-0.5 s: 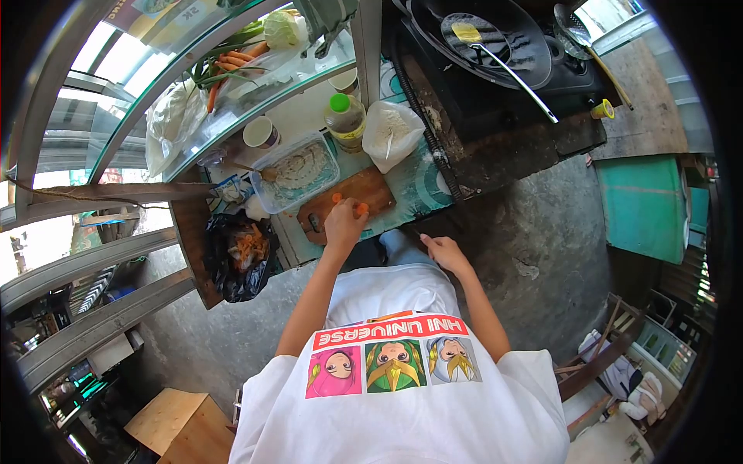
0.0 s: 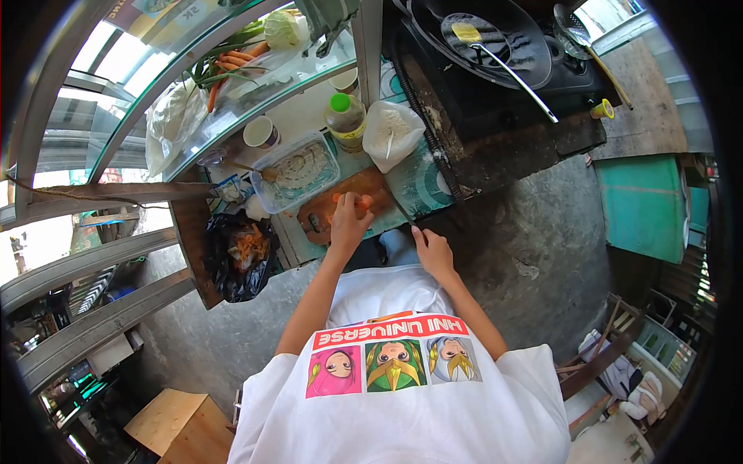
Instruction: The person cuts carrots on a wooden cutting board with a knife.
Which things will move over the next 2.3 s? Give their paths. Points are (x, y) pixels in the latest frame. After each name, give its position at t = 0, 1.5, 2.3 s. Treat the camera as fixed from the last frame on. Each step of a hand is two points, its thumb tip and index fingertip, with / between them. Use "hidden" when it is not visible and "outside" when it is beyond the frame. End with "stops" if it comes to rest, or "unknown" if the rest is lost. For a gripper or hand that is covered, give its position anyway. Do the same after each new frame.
kitchen knife with blue handle: (403, 213) (386, 218) (385, 217)
right hand: (415, 229)/(421, 245) (401, 232)/(408, 251) (397, 229)/(405, 248)

